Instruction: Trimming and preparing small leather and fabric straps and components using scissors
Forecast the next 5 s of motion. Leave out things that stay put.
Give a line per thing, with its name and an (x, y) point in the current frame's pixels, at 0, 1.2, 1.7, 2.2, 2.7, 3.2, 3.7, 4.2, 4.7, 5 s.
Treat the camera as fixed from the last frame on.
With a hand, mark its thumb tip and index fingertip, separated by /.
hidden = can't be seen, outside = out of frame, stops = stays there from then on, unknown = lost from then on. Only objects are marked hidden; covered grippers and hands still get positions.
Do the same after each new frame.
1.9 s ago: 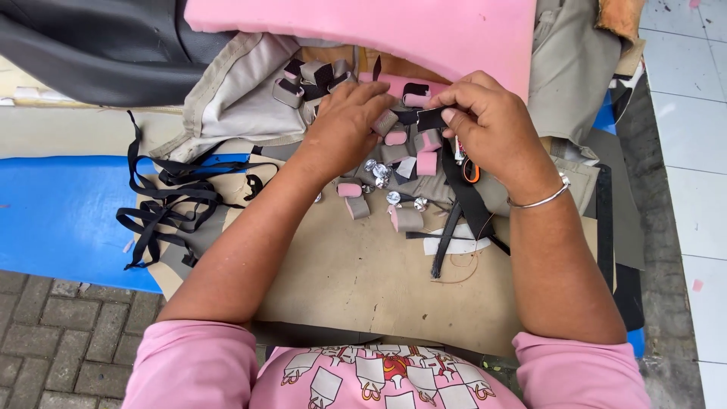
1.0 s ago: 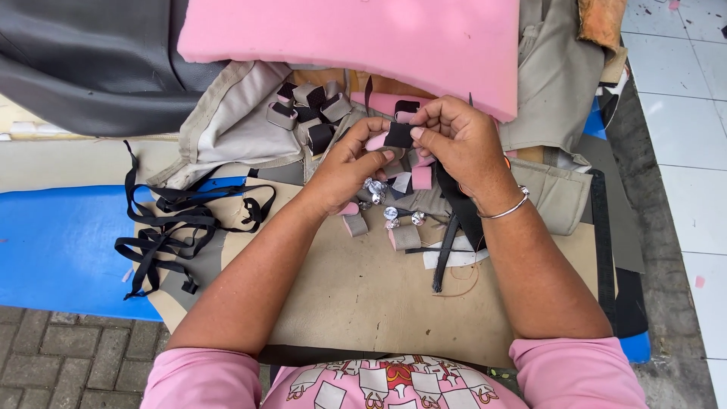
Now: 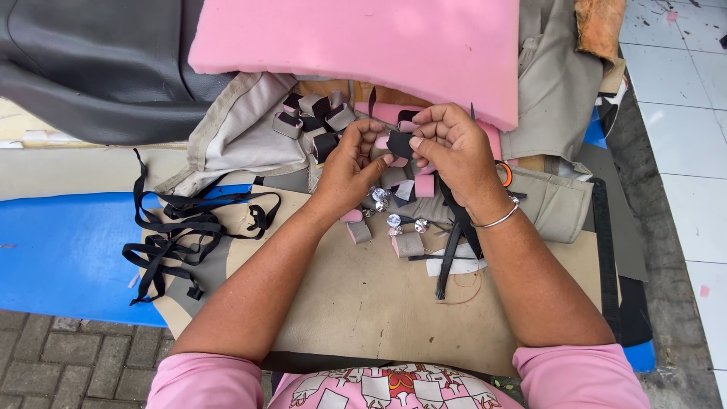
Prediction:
black leather-wrapped pink foam roll: (325, 145) (325, 145) (325, 145) (354, 152) (378, 147) (381, 151) (362, 136) (369, 146) (372, 145) (388, 170)
grey leather-wrapped pink foam roll: (384, 145) (390, 156) (374, 139) (387, 226) stops
small black leather patch with pale backing: (400, 144) (398, 143) (421, 125) (426, 122) (409, 129) (388, 142) (365, 122) (382, 141) (395, 175) (402, 194)
white glue tube: (456, 168) (456, 168) (456, 168) (456, 168) (456, 168) (456, 168) (456, 168) (442, 157) (428, 146) (426, 134)
wide black leather strap: (458, 210) (458, 210) (458, 210) (458, 210) (458, 210) (458, 210) (458, 210) (458, 210) (418, 166) (432, 169)
left hand: (389, 157)/(382, 130) (392, 158)/(391, 137) (377, 139)/(372, 117) (367, 144)/(361, 117) (379, 166)/(377, 130) (377, 166)/(377, 122) (355, 132)/(361, 121) (380, 150)/(384, 131) (380, 154)/(382, 128) (401, 183)/(406, 156)
right hand: (413, 142)/(416, 122) (407, 145)/(405, 130) (441, 118)/(432, 115) (444, 117)/(436, 115) (427, 126)/(422, 119) (400, 142)/(394, 143) (452, 146)/(443, 136) (457, 161)/(453, 134) (455, 152)/(445, 137) (451, 148)/(441, 135)

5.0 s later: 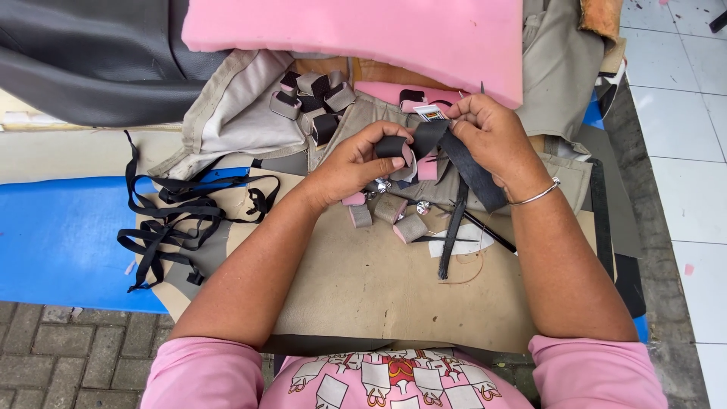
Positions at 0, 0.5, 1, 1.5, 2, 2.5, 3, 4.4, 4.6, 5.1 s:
black leather-wrapped pink foam roll: (393, 149) (387, 141) (380, 135) (398, 155) (406, 169) (406, 161) (403, 146) (405, 149) (407, 152) (406, 141)
small black leather patch with pale backing: (408, 174) (419, 204) stops
white glue tube: (431, 112) (461, 118) (513, 88) (496, 95) (503, 93) (516, 90) (463, 146) (459, 158) (458, 156) (504, 117)
left hand: (406, 162)/(412, 135) (399, 153)/(403, 126) (392, 148)/(396, 121) (408, 167)/(423, 144) (417, 185)/(431, 161) (409, 172)/(422, 137) (402, 151)/(409, 123) (399, 146)/(411, 124) (404, 151)/(417, 129) (408, 156)/(392, 101)
right hand: (455, 127)/(446, 113) (457, 143)/(447, 117) (501, 89)/(502, 83) (488, 94)/(493, 82) (495, 85)/(502, 83) (491, 99)/(498, 83) (430, 137)/(433, 125) (438, 138)/(439, 142) (438, 135)/(439, 139) (467, 112)/(475, 106)

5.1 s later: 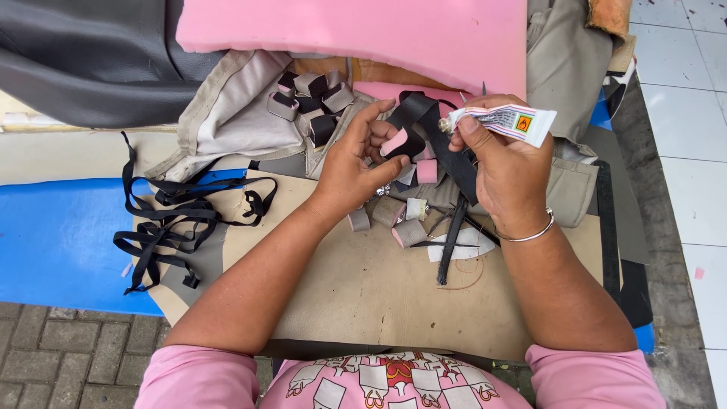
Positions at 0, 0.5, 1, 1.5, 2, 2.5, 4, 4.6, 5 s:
black leather-wrapped pink foam roll: (402, 144) (398, 154) (400, 151) (402, 150) (381, 135) (334, 89) (405, 163) stops
white glue tube: (502, 120) (427, 160) (432, 157) (447, 142) (495, 140) (492, 154) hidden hidden (495, 143)
left hand: (404, 160)/(388, 103) (404, 165)/(401, 114) (399, 163)/(395, 111) (398, 161)/(394, 110) (385, 146)/(370, 99) (337, 104)/(301, 69) (390, 176)/(421, 143) (396, 178)/(420, 139) (397, 177)/(419, 138)
right hand: (464, 115)/(472, 109) (412, 143)/(412, 146) (421, 139)/(420, 139) (428, 128)/(431, 129) (488, 156)/(483, 151) (492, 130)/(513, 113) (450, 127)/(454, 128) (447, 122)/(448, 130) (445, 121)/(439, 125)

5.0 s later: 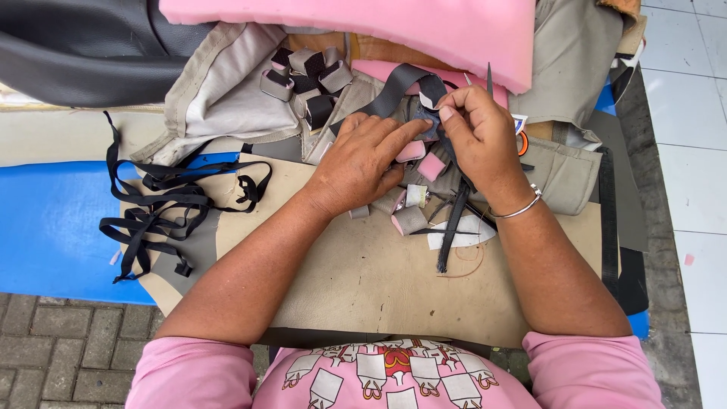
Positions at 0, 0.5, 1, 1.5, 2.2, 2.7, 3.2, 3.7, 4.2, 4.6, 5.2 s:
black leather-wrapped pink foam roll: (409, 152) (413, 159) (402, 137) (389, 124) (408, 150) (398, 126) (400, 124) (396, 122) (390, 118) (373, 101) (362, 97)
small dark leather patch with grey backing: (427, 101) (419, 125) (429, 130) (423, 134) (409, 135) (433, 108) (412, 112) (404, 115) (400, 110) (382, 94) (361, 84)
left hand: (398, 163)/(423, 122) (400, 165)/(430, 135) (395, 155)/(407, 96) (390, 139)/(382, 82) (407, 159)/(398, 87) (395, 132)/(395, 94) (396, 128)/(404, 103) (395, 127)/(401, 99) (390, 120)/(398, 93) (370, 112)/(364, 80) (351, 98)/(352, 86)
right hand: (450, 104)/(444, 109) (428, 126)/(425, 108) (524, 95)/(501, 85) (448, 143)/(433, 135) (417, 126)/(413, 132) (461, 103)/(450, 100) (435, 118)/(420, 109) (427, 131)/(407, 114) (412, 145)/(404, 88) (427, 132)/(425, 124) (425, 179)/(424, 178)

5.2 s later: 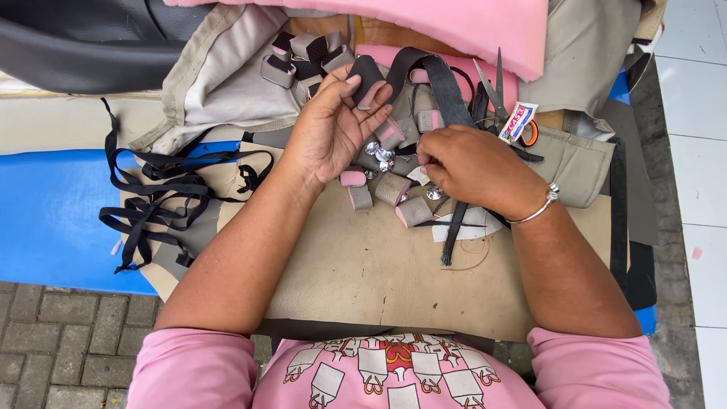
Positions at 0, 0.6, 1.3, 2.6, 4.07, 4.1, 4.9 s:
black leather-wrapped pink foam roll: (367, 82) (402, 110) (403, 113) (400, 118) (412, 101) (412, 101) (406, 87)
small black leather patch with pale backing: (419, 175) (420, 111) (412, 106) (407, 113) (428, 89) (428, 89) (422, 82)
left hand: (356, 83)/(356, 70) (396, 108)/(400, 90) (391, 104)/(405, 103) (390, 110)/(402, 108) (406, 119)/(407, 102) (407, 118)/(406, 103) (400, 107)/(381, 77)
right hand: (431, 168)/(430, 167) (426, 111)/(421, 111) (415, 133)/(414, 97) (431, 112)/(419, 112) (429, 100)/(429, 91) (427, 101)/(427, 92) (411, 98)/(420, 79)

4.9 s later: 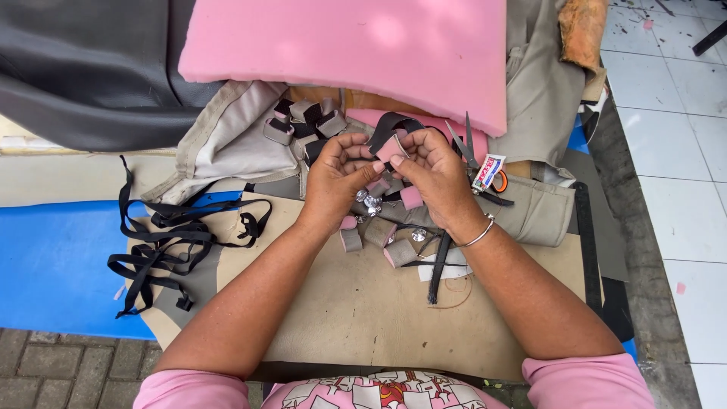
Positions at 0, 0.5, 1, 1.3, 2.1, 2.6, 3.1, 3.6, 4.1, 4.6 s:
black leather-wrapped pink foam roll: (389, 148) (407, 127) (402, 138) (402, 140) (407, 139) (409, 137) (411, 135) (413, 138) (410, 139) (400, 141)
small black leather patch with pale backing: (401, 144) (419, 123) (415, 135) (415, 136) (420, 134) (423, 132) (427, 132) (428, 132) (427, 133) (411, 134)
left hand: (383, 164)/(367, 140) (397, 140)/(387, 132) (394, 152)/(387, 141) (393, 149)/(385, 141) (396, 146)/(383, 135) (402, 149)/(388, 130) (399, 151)/(389, 126) (396, 148)/(397, 132) (394, 144)/(402, 133) (406, 158)/(400, 129)
right hand: (392, 157)/(400, 142) (411, 138)/(420, 123) (410, 148)/(419, 132) (410, 148)/(420, 131) (409, 145)/(411, 132) (414, 145)/(418, 129) (413, 144)/(418, 130) (416, 143)/(421, 130) (417, 143)/(418, 132) (411, 144)/(408, 132)

